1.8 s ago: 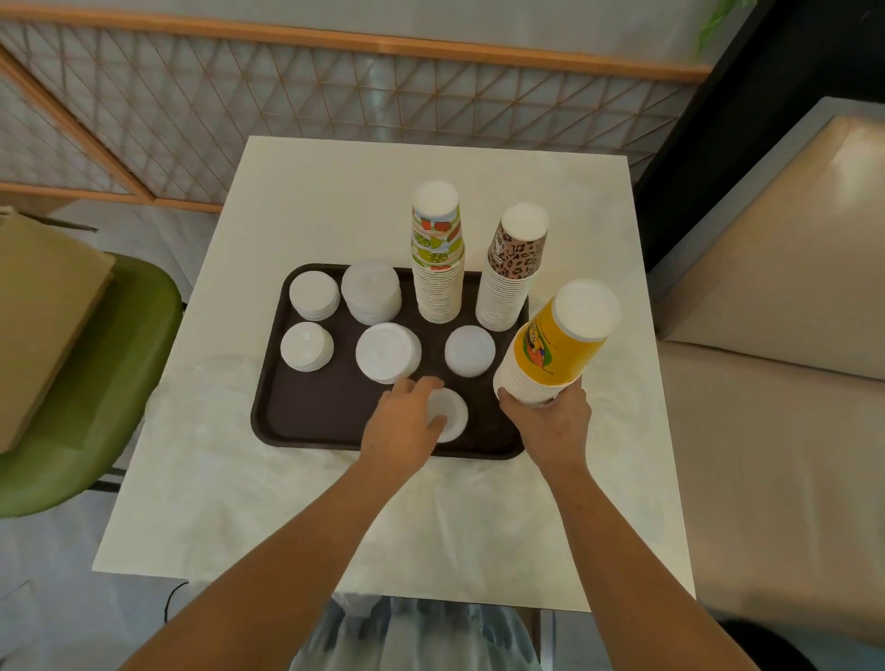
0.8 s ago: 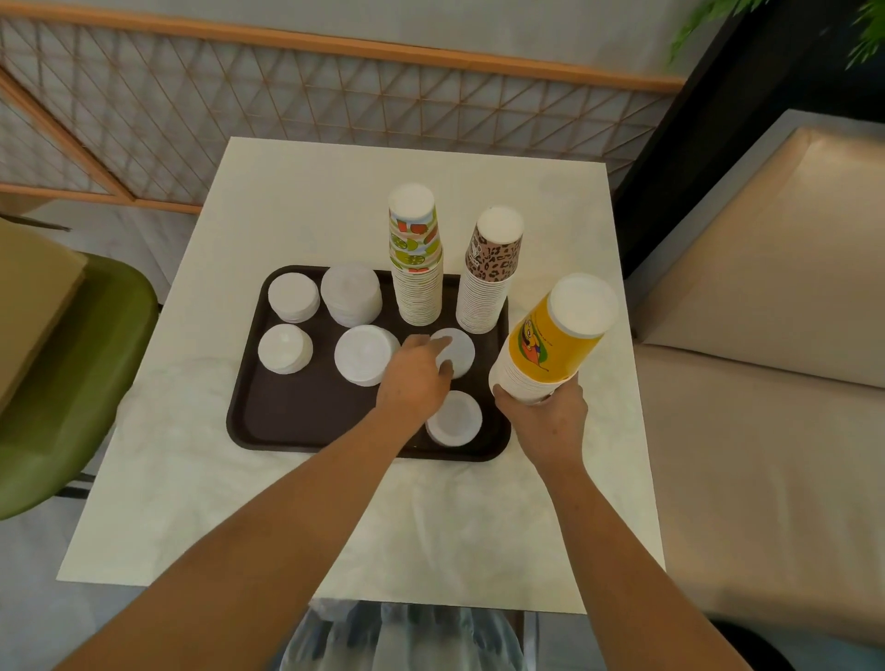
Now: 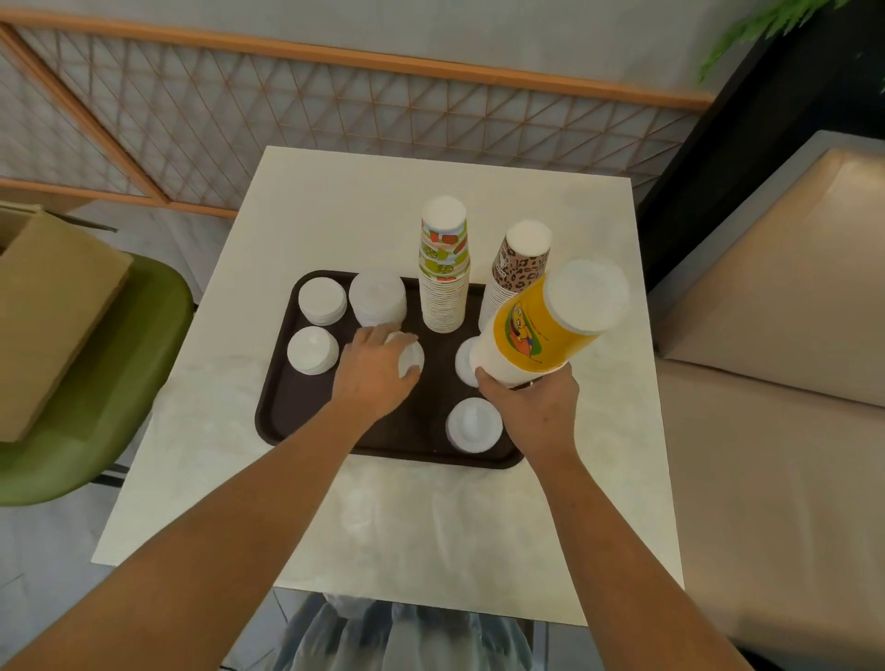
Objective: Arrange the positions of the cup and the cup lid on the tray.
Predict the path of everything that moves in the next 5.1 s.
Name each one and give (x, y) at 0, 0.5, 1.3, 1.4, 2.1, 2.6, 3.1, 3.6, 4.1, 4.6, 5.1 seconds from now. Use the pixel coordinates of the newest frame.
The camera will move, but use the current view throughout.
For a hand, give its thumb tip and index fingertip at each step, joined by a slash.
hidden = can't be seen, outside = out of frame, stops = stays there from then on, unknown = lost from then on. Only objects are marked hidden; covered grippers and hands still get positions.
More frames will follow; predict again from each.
stack of yellow paper cups: (536, 328) (495, 325) (470, 313) (456, 310) (394, 278) (368, 242) (341, 209) (303, 222) (295, 231) (299, 239) (298, 240)
stack of wide white lids: (396, 356) (396, 356) hidden hidden (346, 400) stops
stack of small cream-white lids: (322, 300) (322, 300) (322, 300) (322, 300) (319, 299) (334, 308) (296, 295) (265, 273) (278, 278) stops
left hand: (414, 367)/(412, 336) (427, 377)/(427, 329) (405, 385)/(401, 372) (397, 391)/(391, 377) (310, 306)/(292, 273) (335, 310)/(319, 279) (304, 286)/(283, 271) (263, 268)/(264, 234) (274, 272)/(277, 247) (274, 275)/(284, 259) (274, 274)/(282, 245)
right hand: (475, 369)/(523, 330) (443, 375)/(488, 333) (426, 379)/(458, 335) (411, 374)/(446, 330) (352, 343)/(393, 300) (330, 314)/(371, 273) (303, 289)/(345, 251) (274, 282)/(321, 251) (278, 286)/(324, 258) (277, 285)/(320, 255) (277, 274)/(317, 247)

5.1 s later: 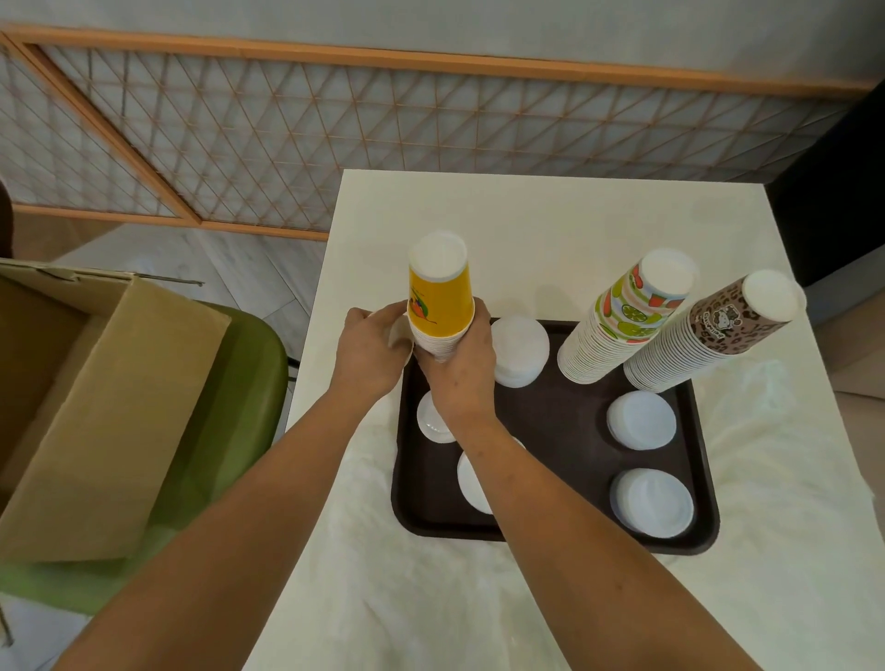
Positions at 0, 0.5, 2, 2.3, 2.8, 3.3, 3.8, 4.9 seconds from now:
tall stack of wide translucent lids: (517, 351) (514, 350) (505, 383) (512, 389) stops
stack of small cream-white lids: (398, 333) (386, 402) (432, 418) (462, 418) (559, 428) (604, 468) (591, 483) (562, 497)
left hand: (404, 334)/(407, 298) (403, 387)/(353, 364) (444, 409)/(391, 369) (471, 403)/(430, 370) (526, 395)/(519, 373) (447, 421)/(430, 381) (450, 413)/(435, 378) (445, 415)/(415, 383)
right hand: (412, 337)/(455, 302) (500, 363)/(517, 317) (480, 396)/(493, 348) (513, 397)/(525, 362) (556, 395)/(553, 377) (606, 430)/(598, 415) (601, 449)/(594, 433) (583, 464)/(571, 450)

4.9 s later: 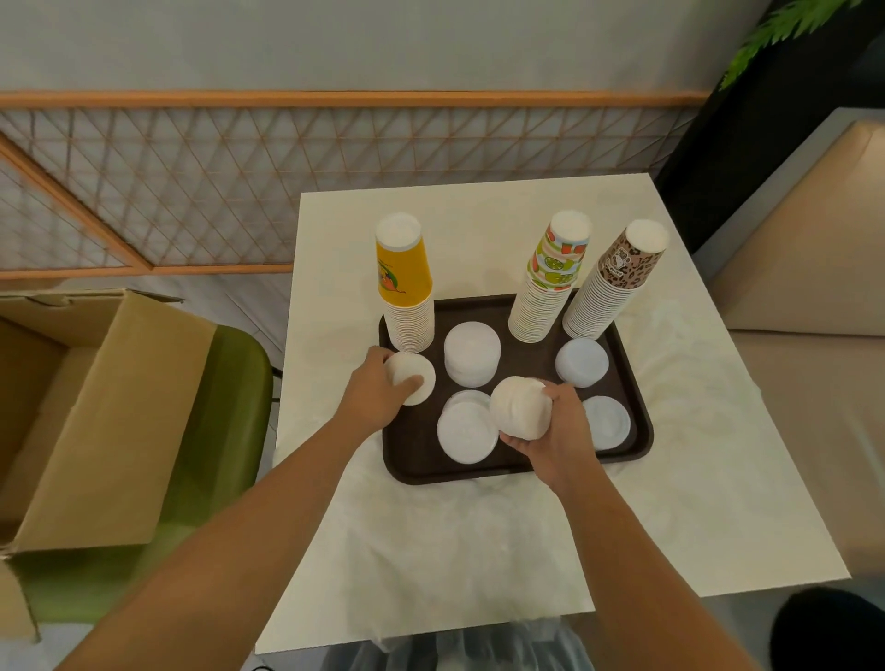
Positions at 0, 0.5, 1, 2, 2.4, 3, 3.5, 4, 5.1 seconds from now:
stack of wide white lids: (467, 427) (467, 427) (467, 427) (434, 429) stops
tall stack of wide translucent lids: (472, 353) (472, 353) (472, 353) (472, 353) (472, 353) (472, 353) (472, 352) (452, 364) (439, 366)
stack of small cream-white lids: (521, 407) (518, 421) (548, 448) (487, 461) (485, 461) (518, 445) (513, 388) (497, 407) (490, 410)
stack of small white lids: (409, 378) (475, 374) (523, 392) (489, 402) (479, 404) (525, 384) (523, 337) (503, 350) (490, 354)
left hand: (420, 375)/(392, 355) (467, 360)/(458, 346) (443, 390)/(441, 373) (432, 421)/(409, 409) (427, 418)/(407, 396) (419, 381)/(405, 362) (462, 343)/(448, 353) (422, 341)/(416, 354) (429, 358)/(402, 339)
right hand: (536, 388)/(525, 381) (490, 369)/(485, 364) (531, 393)/(527, 392) (492, 405)/(500, 402) (482, 404)/(488, 402) (532, 386)/(537, 383) (526, 337)/(533, 336) (504, 353)/(510, 350) (492, 356)/(495, 355)

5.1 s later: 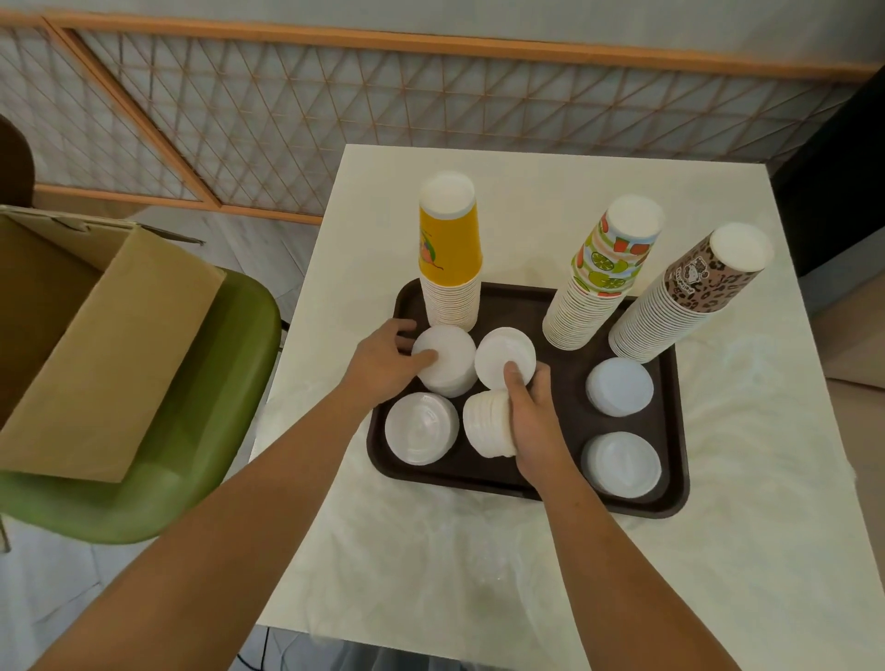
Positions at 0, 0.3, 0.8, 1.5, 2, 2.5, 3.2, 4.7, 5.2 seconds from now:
stack of green and red patterned cups: (603, 273) (603, 273) (603, 273) (603, 273) (603, 273) (603, 273) (565, 268) stops
stack of wide white lids: (422, 427) (423, 428) (432, 440) stops
stack of small cream-white lids: (491, 422) (509, 459) (493, 490) (500, 422) (517, 423) (623, 458) (612, 444) (610, 421) (567, 426)
stack of small white lids: (505, 358) (517, 390) (492, 419) (504, 362) (535, 358) (633, 383) (617, 372) (532, 366) (529, 369)
left hand: (436, 349)/(412, 322) (423, 403)/(396, 360) (435, 438)/(417, 407) (426, 357)/(412, 341) (421, 331)/(403, 311) (624, 317)/(569, 239) (593, 300)/(552, 250) (555, 383)/(511, 340) (529, 394)/(512, 370)
right hand: (506, 362)/(512, 360) (519, 392)/(519, 392) (497, 422)/(498, 424) (507, 363)/(507, 365) (533, 361)/(539, 361) (638, 383)/(635, 375) (621, 373)/(626, 365) (635, 392)/(622, 380) (581, 407)/(577, 381)

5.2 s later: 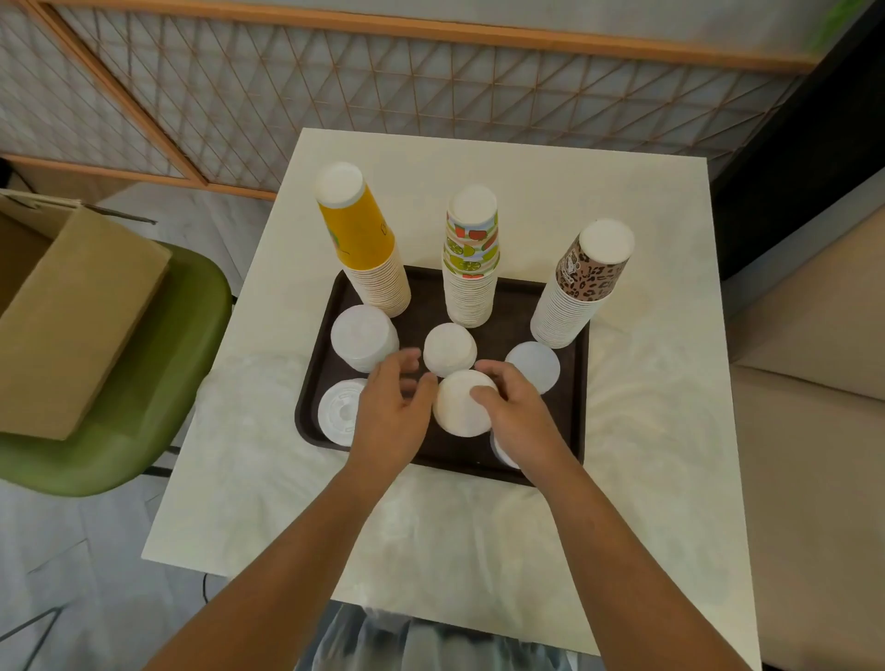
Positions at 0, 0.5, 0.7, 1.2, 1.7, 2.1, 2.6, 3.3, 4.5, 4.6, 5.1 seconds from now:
stack of leopard-print cups: (581, 282) (581, 282) (581, 282) (581, 282) (581, 282) (581, 282) (581, 282) (561, 271) stops
stack of small cream-white lids: (465, 403) (433, 412) (434, 411) (435, 417) (436, 420) (435, 420) (438, 421) (438, 421) (440, 419) (441, 418) (432, 418)
left hand: (427, 372)/(417, 349) (419, 404)/(414, 397) (425, 404)/(415, 395) (380, 433)/(364, 389) (379, 428)/(374, 384) (383, 422)/(371, 380) (452, 342)/(429, 298) (486, 268)/(444, 216) (459, 445)/(445, 404) (457, 443)/(443, 402) (436, 420)/(420, 392)
right hand: (473, 385)/(475, 362) (444, 403)/(449, 388) (444, 400)/(454, 384) (423, 444)/(421, 400) (424, 445)/(418, 402) (421, 443)/(422, 403) (545, 334)/(621, 309) (528, 311)/(570, 275) (519, 397)/(538, 367) (502, 433)/(519, 398) (493, 445)/(510, 401)

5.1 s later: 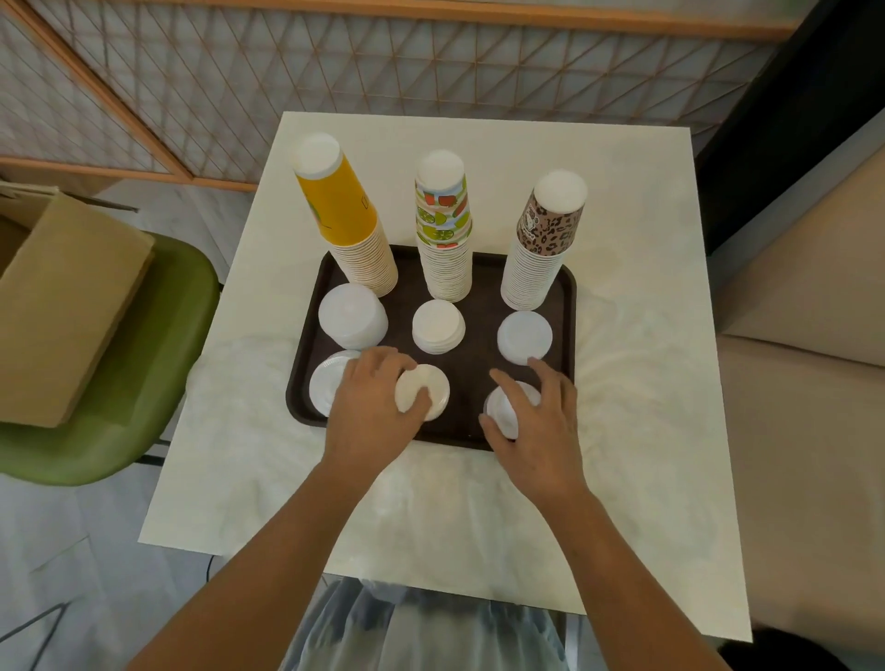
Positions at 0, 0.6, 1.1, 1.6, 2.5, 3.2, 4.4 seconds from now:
stack of wide white lids: (340, 385) (351, 385) (347, 387) (347, 387) (347, 387) (340, 384) (369, 411)
stack of small cream-white lids: (422, 392) (426, 394) (428, 396) (428, 396) (428, 396) (427, 391) (452, 412)
left hand: (425, 392)/(408, 366) (351, 399)/(336, 373) (356, 323)/(322, 290) (369, 333)/(344, 295) (356, 331)/(331, 293) (351, 401)/(349, 369) (606, 458)/(590, 414)
right hand: (482, 416)/(498, 372) (416, 417)/(398, 391) (420, 338)/(440, 299) (424, 339)/(434, 312) (424, 344)/(439, 316) (413, 401)/(423, 373) (674, 377)/(694, 333)

